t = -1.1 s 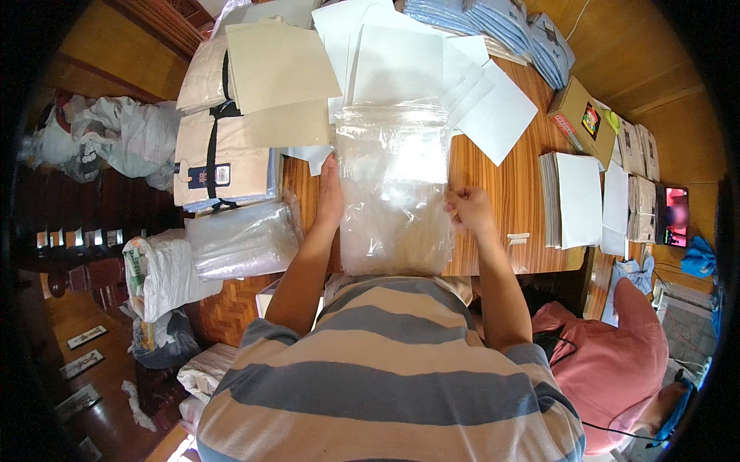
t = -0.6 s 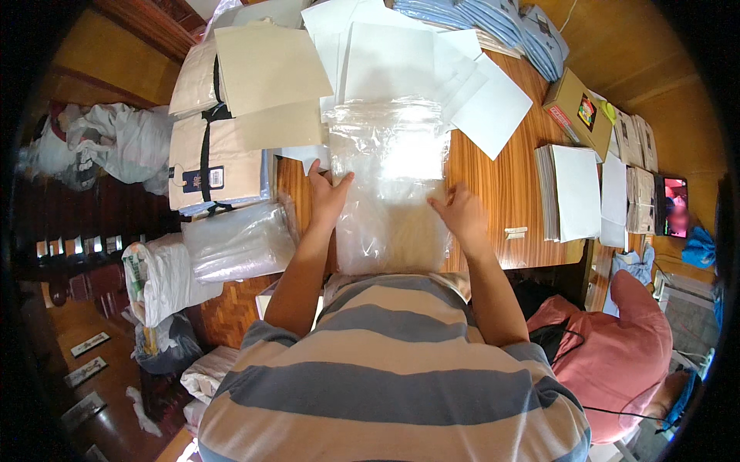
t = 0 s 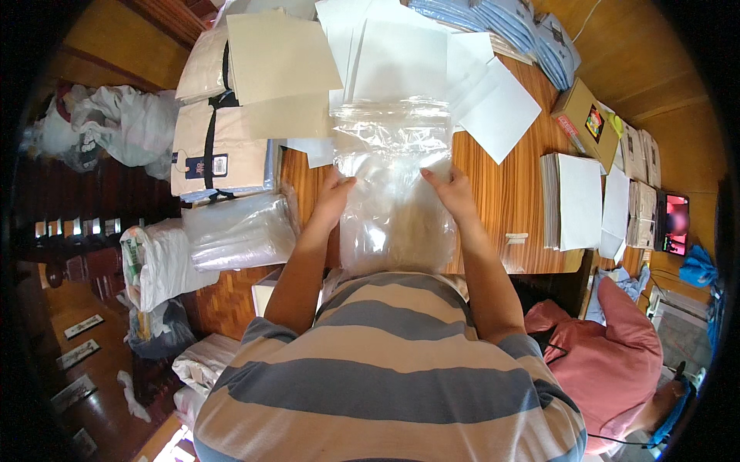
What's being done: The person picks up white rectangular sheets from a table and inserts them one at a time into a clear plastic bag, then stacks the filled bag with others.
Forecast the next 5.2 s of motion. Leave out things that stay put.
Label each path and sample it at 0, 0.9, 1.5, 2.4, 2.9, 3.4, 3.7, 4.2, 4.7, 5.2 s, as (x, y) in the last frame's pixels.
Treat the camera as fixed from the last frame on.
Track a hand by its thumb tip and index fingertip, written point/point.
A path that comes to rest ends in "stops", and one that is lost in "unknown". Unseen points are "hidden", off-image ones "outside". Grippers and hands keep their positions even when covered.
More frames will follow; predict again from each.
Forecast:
stack of clear plastic bags: (394, 188) (484, 196) (412, 198) (424, 187) (416, 189) (411, 188) (413, 186) (423, 220) (412, 204) (436, 214)
left hand: (355, 179)/(349, 161) (442, 178)/(440, 151) (373, 189)/(366, 156) (395, 169)/(379, 148) (386, 177)/(371, 152) (385, 176)/(384, 160) (385, 175)/(382, 153) (368, 156)/(379, 148) (365, 170)/(386, 168) (324, 122)/(379, 129)
right hand: (423, 174)/(438, 169) (525, 210)/(535, 194) (457, 201)/(462, 190) (452, 186)/(466, 187) (444, 184)/(446, 184) (441, 195)/(445, 193) (443, 190)/(447, 187) (491, 200)/(495, 195) (468, 206)/(473, 196) (501, 221)/(502, 221)

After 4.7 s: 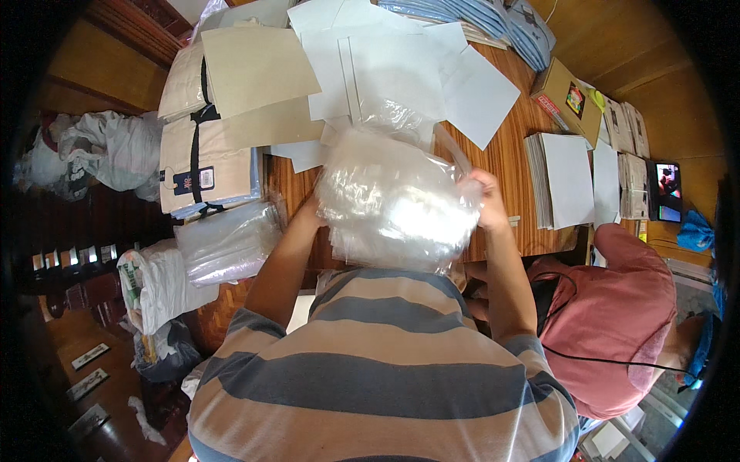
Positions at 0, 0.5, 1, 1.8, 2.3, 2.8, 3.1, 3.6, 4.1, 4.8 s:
stack of clear plastic bags: (399, 199) (422, 205) (403, 200) (396, 211) (398, 214) (394, 215) (394, 216) (398, 222) (406, 213) (400, 211)
left hand: (349, 170)/(370, 166) (303, 126)/(358, 128) (366, 162)/(367, 141) (372, 199)/(370, 176) (384, 216)/(390, 181) (374, 233)/(377, 205) (362, 224)/(337, 204) (359, 233)/(346, 208) (366, 218)/(364, 196) (419, 231)/(422, 193)
right hand: (456, 194)/(460, 184) (489, 203)/(489, 203) (444, 176)/(445, 170) (446, 176)/(445, 167) (449, 187)/(450, 184) (424, 208)/(437, 185) (427, 221)/(447, 208) (428, 227)/(434, 209) (438, 214)/(442, 200) (436, 204)/(453, 176)

